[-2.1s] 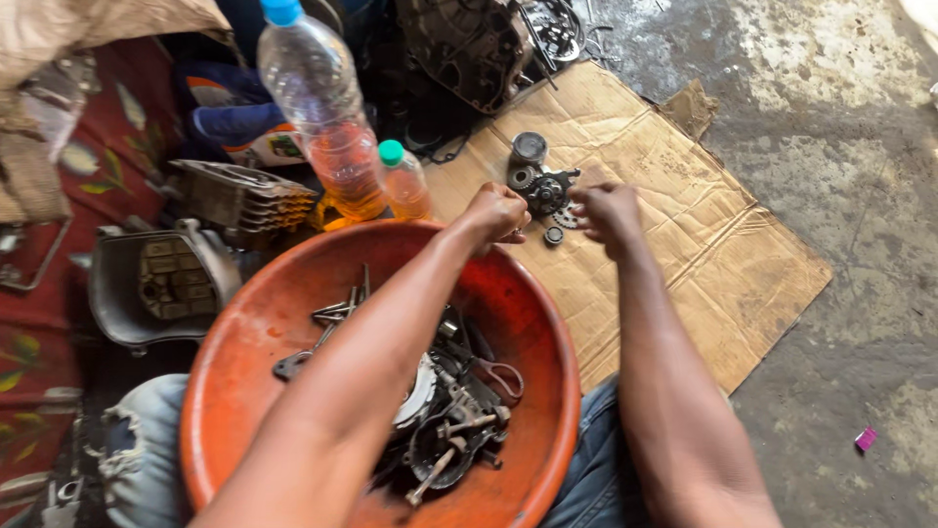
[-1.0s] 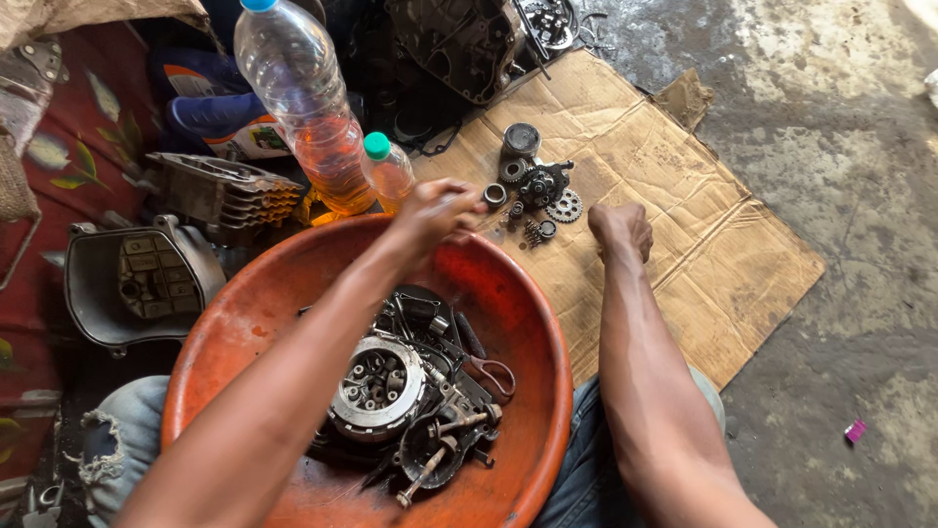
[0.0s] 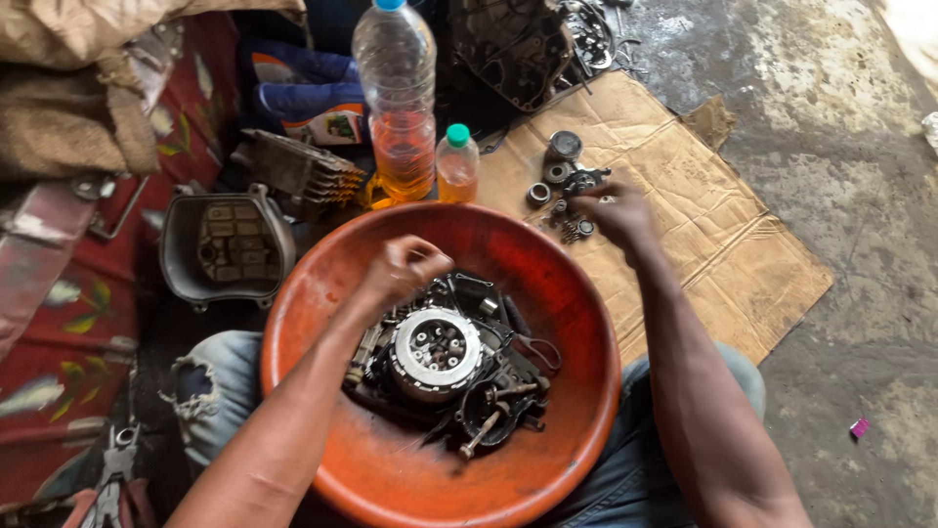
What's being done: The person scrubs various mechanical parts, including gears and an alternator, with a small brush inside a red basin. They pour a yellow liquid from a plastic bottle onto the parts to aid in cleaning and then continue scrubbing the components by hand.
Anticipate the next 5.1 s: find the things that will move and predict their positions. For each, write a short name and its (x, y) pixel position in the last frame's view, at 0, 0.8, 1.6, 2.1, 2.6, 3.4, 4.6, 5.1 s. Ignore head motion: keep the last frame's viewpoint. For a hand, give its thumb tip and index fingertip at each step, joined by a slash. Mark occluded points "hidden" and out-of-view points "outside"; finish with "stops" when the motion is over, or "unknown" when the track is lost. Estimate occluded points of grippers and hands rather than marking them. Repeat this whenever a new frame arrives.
round silver clutch assembly: (437, 352) (437, 352) (437, 352) (437, 352) (437, 352) (427, 406) (434, 385) (448, 281)
small flat cleaning brush: (516, 315) (495, 333) (468, 276) (457, 286) (471, 285) (467, 288) (464, 283) hidden
left hand: (447, 262)/(437, 260) (396, 380)/(401, 352) (403, 298)/(406, 291) (403, 311)/(442, 307) (397, 296)/(397, 293) (430, 379)/(413, 363) (416, 371)/(411, 319) (407, 293)/(443, 252)
right hand: (578, 204)/(584, 203) (497, 329)/(511, 331) (479, 281)/(473, 277) (469, 290)/(459, 277) (475, 296)/(480, 284) (464, 294)/(484, 260) (463, 358)/(432, 330) (454, 302)/(457, 246)

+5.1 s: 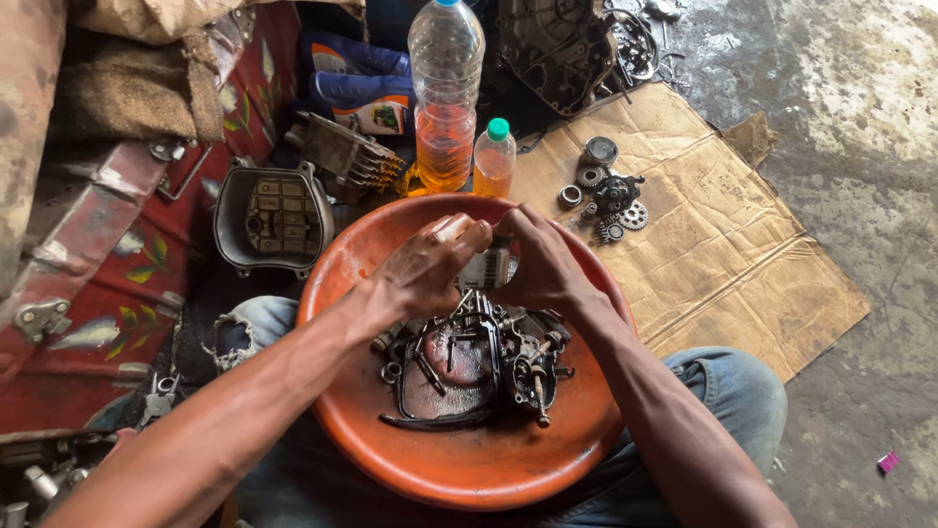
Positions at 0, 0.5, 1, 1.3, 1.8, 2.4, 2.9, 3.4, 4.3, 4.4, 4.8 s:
round silver clutch assembly: (485, 265) (481, 255) (469, 307) (469, 294) (410, 270) (416, 263) (396, 258) (399, 249) (417, 256) (413, 256) (408, 241)
small flat cleaning brush: hidden hidden hidden hidden (493, 275) (488, 260) (490, 298) (455, 258) (480, 345) (484, 306) (455, 282)
pile of oily bolts and engine parts: (481, 359) (481, 359) (481, 359) (481, 359) (481, 359) (481, 359) (455, 345) (433, 339) (442, 369) (433, 365) (451, 364)
left hand: (446, 276)/(481, 239) (450, 262)/(482, 239) (453, 297)/(445, 244) (451, 256)/(459, 251) (405, 273)/(388, 254) (429, 280)/(407, 249) (406, 266)/(379, 224) (415, 261)/(387, 221) (428, 271)/(401, 239) (424, 271)/(396, 237) (423, 253)/(392, 223)
right hand: (488, 289)/(495, 236) (483, 276)/(490, 224) (494, 293)/(473, 234) (494, 270)/(498, 225) (495, 270)/(495, 234) (495, 266)/(487, 259) (504, 297)/(485, 299) (472, 265)/(438, 253) (498, 352)/(481, 348) (501, 308)/(484, 311) (475, 290)/(444, 277)

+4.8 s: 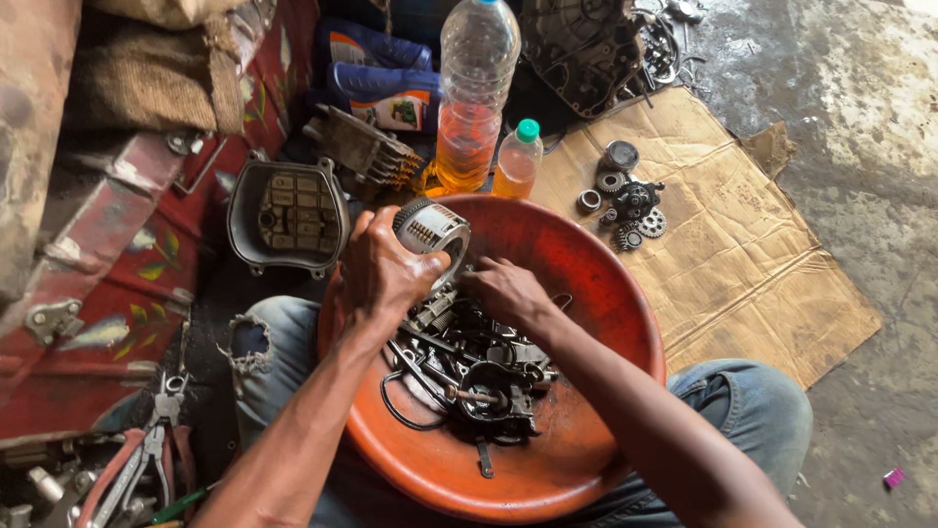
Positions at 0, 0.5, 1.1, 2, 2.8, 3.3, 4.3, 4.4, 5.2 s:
round silver clutch assembly: (431, 242) (444, 249) (432, 241) (466, 256) (472, 254) (470, 258) (469, 265) (469, 266) (461, 261)
small flat cleaning brush: (467, 282) (505, 369) (510, 300) (512, 262) (496, 229) (483, 236) (520, 232) (496, 232) (508, 296)
left hand: (443, 253)/(410, 221) (450, 259)/(423, 224) (441, 251)/(413, 217) (468, 281)/(445, 233) (479, 281)/(455, 240) (489, 287)/(461, 243) (471, 291)/(440, 247) (483, 292)/(446, 249) (445, 262)/(448, 261)
right hand: (486, 290)/(455, 276) (519, 379)/(520, 369) (520, 291)/(521, 302) (514, 265)/(510, 261) (496, 229)/(491, 230) (491, 245)/(487, 236) (520, 239)/(513, 239) (506, 239)/(496, 230) (520, 294)/(506, 287)

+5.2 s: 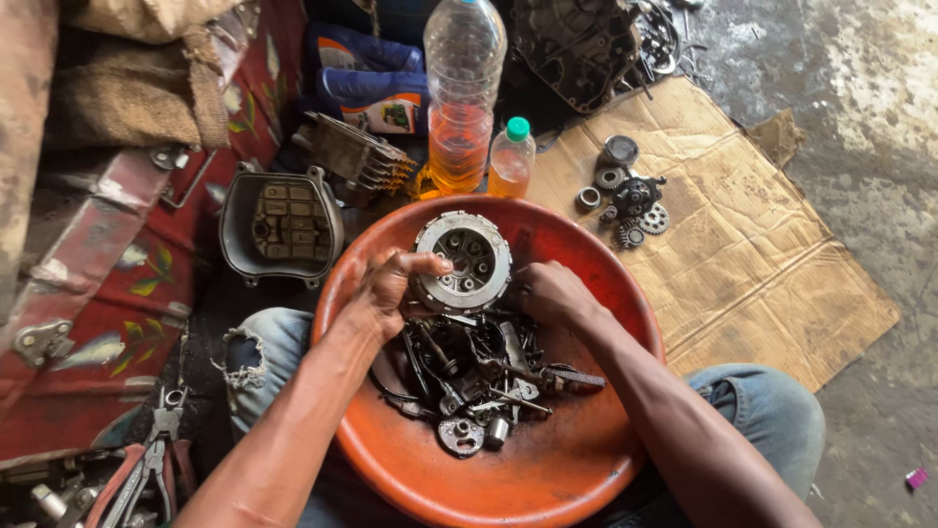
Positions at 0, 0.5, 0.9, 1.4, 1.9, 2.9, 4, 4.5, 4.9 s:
round silver clutch assembly: (460, 263) (465, 281) (469, 290) (467, 284) (455, 282) (449, 278) (459, 279) stops
small flat cleaning brush: (513, 295) (497, 235) (475, 250) (455, 272) (445, 285) (503, 242) (511, 292) (482, 255) (472, 273)
left hand: (443, 264)/(448, 262) (462, 275)/(433, 265) (463, 283)/(440, 271) (430, 243)/(462, 260) (440, 258)/(443, 265) (447, 275)/(437, 262) (440, 272)/(445, 268) (444, 273)/(423, 258) (449, 277)/(427, 260)
right hand: (526, 292)/(511, 285) (495, 242)/(494, 234) (478, 259)/(465, 253) (460, 283)/(449, 272) (487, 305)/(437, 286) (500, 258)/(498, 254) (522, 283)/(509, 285) (487, 266)/(487, 256) (472, 287)/(469, 280)

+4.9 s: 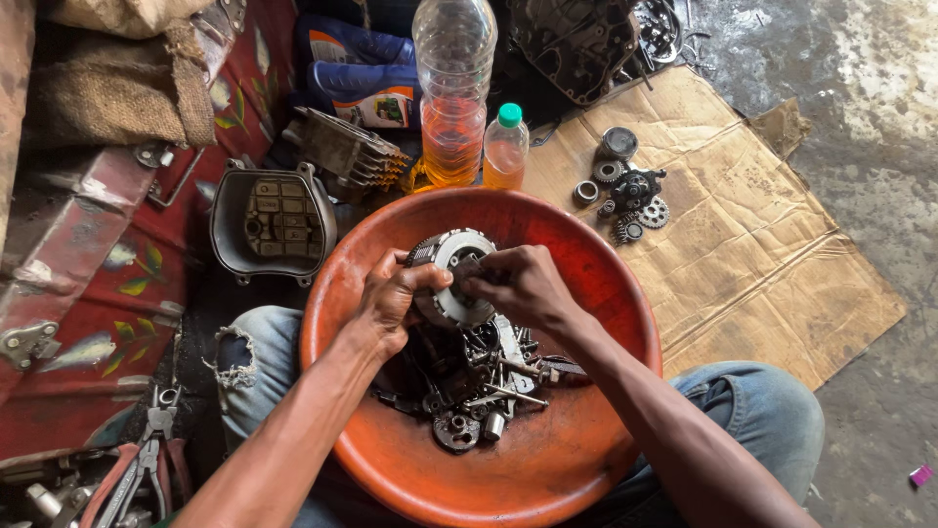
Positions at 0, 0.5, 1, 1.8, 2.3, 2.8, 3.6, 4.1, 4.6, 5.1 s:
round silver clutch assembly: (454, 276) (452, 273) (436, 264) (430, 259) (430, 263) (442, 266) (446, 271) (451, 278) (456, 280) (426, 248)
small flat cleaning brush: (467, 273) (523, 237) (483, 247) (502, 300) (493, 245) (450, 299) (491, 239) (463, 271) (509, 233) (497, 244)
left hand: (445, 277)/(423, 260) (428, 271)/(424, 255) (414, 263)/(425, 252) (382, 245)/(429, 249) (396, 253)/(435, 241) (412, 257)/(438, 254) (460, 305)/(430, 264) (468, 310)/(437, 260) (462, 305)/(440, 257) (396, 251)/(414, 223)
right hand: (468, 287)/(465, 280) (529, 244)/(537, 235) (493, 262)/(479, 254) (498, 300)/(505, 298) (487, 256)/(489, 251) (458, 316)/(453, 300) (491, 261)/(491, 254) (461, 288)/(472, 288) (507, 245)/(508, 247) (493, 256)/(492, 261)

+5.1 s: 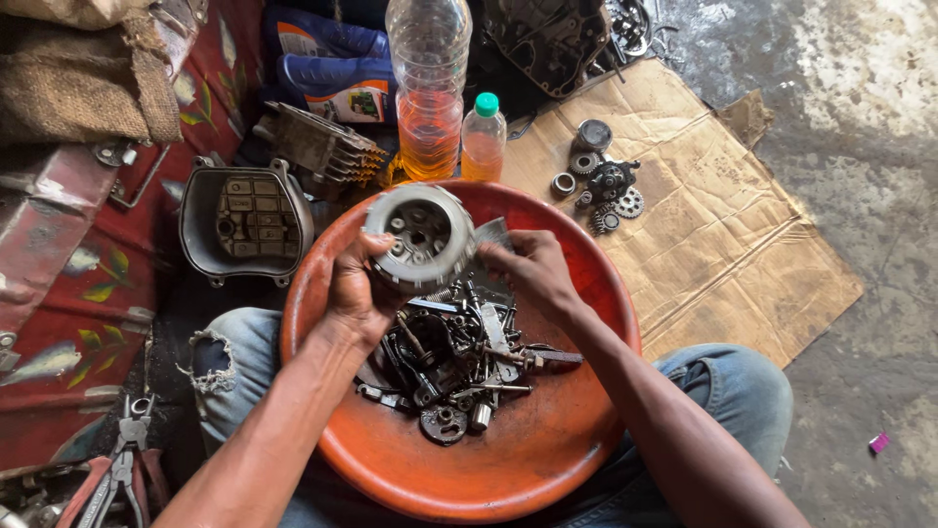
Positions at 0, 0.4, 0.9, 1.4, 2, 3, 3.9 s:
round silver clutch assembly: (419, 239) (423, 253) (423, 250) (420, 253) (434, 247) (456, 271) (469, 276)
small plastic bottle with green cap: (484, 141) (484, 141) (484, 141) (484, 141) (484, 141) (568, 153) (552, 177)
small flat cleaning brush: (490, 235) (483, 273) (434, 284) (443, 299) (552, 302) stops
left hand: (389, 242)/(406, 214) (404, 241)/(421, 232) (403, 242)/(422, 235) (399, 248)/(421, 238) (396, 249)/(416, 238) (460, 299)/(427, 250) (463, 306)/(437, 251)
right hand: (486, 247)/(484, 252) (482, 285)/(500, 285) (456, 297)/(446, 271) (468, 302)/(455, 279) (533, 192)/(528, 179) (560, 178)/(560, 130) (548, 191)/(547, 157)

